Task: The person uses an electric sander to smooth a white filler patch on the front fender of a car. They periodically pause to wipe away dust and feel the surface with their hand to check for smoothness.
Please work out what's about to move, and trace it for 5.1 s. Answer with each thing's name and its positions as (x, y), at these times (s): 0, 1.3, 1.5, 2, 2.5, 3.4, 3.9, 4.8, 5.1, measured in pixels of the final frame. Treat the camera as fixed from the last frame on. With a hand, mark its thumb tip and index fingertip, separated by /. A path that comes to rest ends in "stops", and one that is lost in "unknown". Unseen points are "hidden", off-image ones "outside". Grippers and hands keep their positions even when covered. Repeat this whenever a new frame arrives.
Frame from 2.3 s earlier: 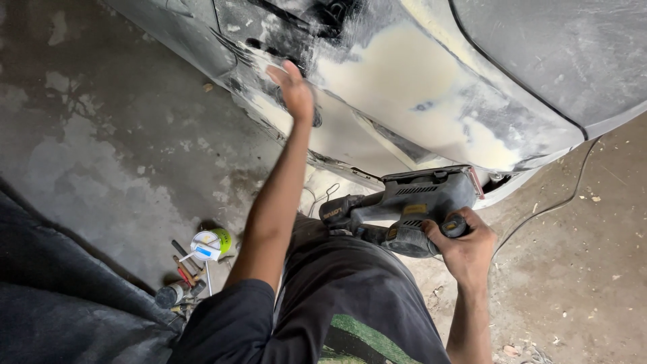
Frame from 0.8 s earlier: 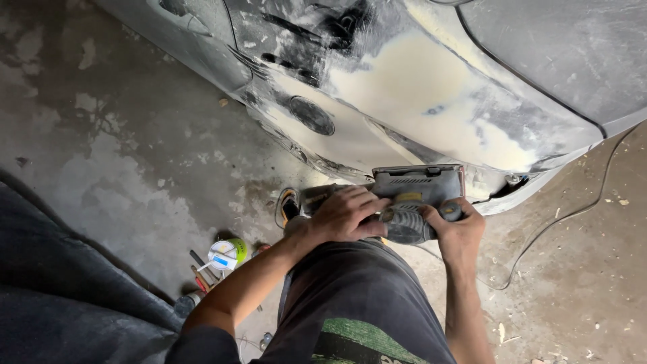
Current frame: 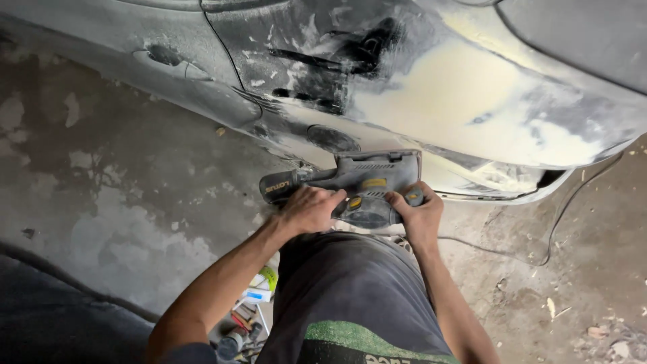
gray electric sander: (354, 188) (328, 163) (331, 166) (331, 161) (336, 165) (344, 163) (332, 161) (318, 159) (319, 160)
left hand: (346, 230)/(345, 193) (311, 178)/(312, 177) (310, 178)/(316, 179) (310, 179)/(317, 175) (314, 181)/(322, 177) (320, 183)/(328, 178) (313, 180)/(318, 176) (297, 176)/(302, 174) (297, 176)/(304, 175)
right hand: (392, 196)/(402, 200) (359, 189)/(371, 192) (360, 189)/(371, 191) (367, 185)/(374, 186) (367, 188)/(377, 190) (375, 187)/(384, 190) (363, 187)/(375, 189) (344, 189)/(360, 190) (348, 186)/(361, 190)

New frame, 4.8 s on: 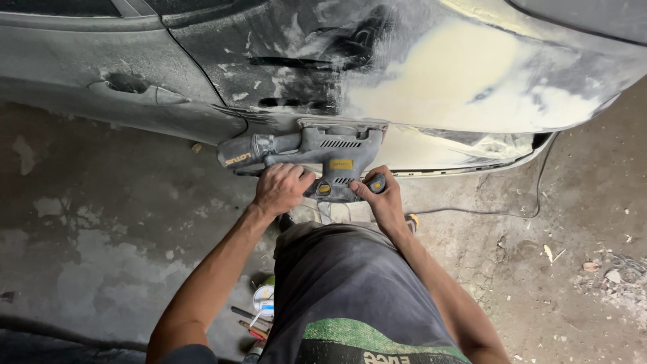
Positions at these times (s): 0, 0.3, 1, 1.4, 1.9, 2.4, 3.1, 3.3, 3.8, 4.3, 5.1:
gray electric sander: (319, 160) (321, 160) (327, 160) (327, 164) (321, 158) (298, 156) (280, 149) (286, 155) (298, 156) (304, 153) (323, 154)
left hand: (300, 180)/(305, 178) (300, 181)/(307, 178) (307, 181)/(312, 177) (308, 183)/(315, 179) (299, 180)/(311, 173) (278, 176)/(286, 171) (262, 174)/(270, 169) (265, 175)/(273, 170) (275, 176)/(288, 169) (282, 173)/(292, 169) (300, 175)/(308, 173)
right hand: (352, 186)/(367, 184) (355, 182)/(367, 184) (361, 182)/(372, 183) (359, 182)/(370, 183) (354, 177)/(364, 178) (331, 176)/(345, 178) (310, 175)/(323, 178) (315, 175)/(329, 178) (327, 177)/(340, 179) (336, 176)/(348, 177) (355, 175)/(366, 176)

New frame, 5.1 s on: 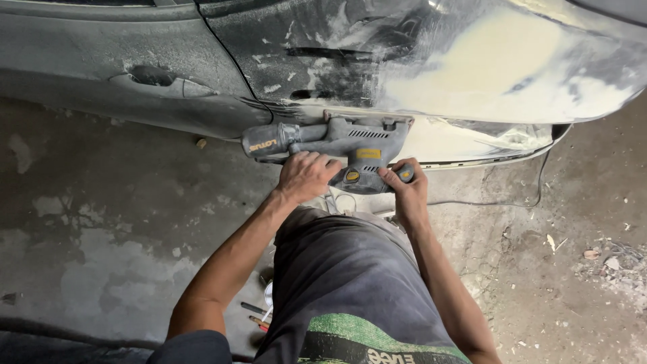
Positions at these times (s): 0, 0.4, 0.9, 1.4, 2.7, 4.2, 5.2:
gray electric sander: (347, 150) (351, 149) (359, 151) (359, 156) (384, 154) (388, 153) (389, 157)
left hand: (323, 172)/(331, 169) (332, 172)/(338, 167) (340, 173)/(350, 168) (340, 175)/(345, 174) (367, 175)/(372, 171) (372, 177)/(379, 170) (373, 184)/(381, 176)
right hand: (380, 171)/(391, 172) (387, 169)/(397, 170) (397, 173)/(406, 171) (393, 176)/(403, 175) (423, 166)/(431, 171) (447, 165)/(436, 172) (447, 170)/(435, 178)

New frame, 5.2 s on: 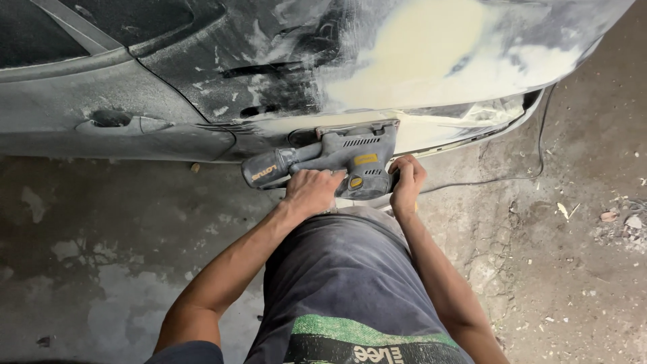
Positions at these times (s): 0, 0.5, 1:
gray electric sander: (344, 158) (338, 158) (310, 155)
left hand: (331, 188)/(339, 178) (322, 187)/(331, 178) (299, 178)/(303, 176)
right hand: (403, 162)/(394, 172) (396, 162)/(386, 172) (361, 167)/(373, 159)

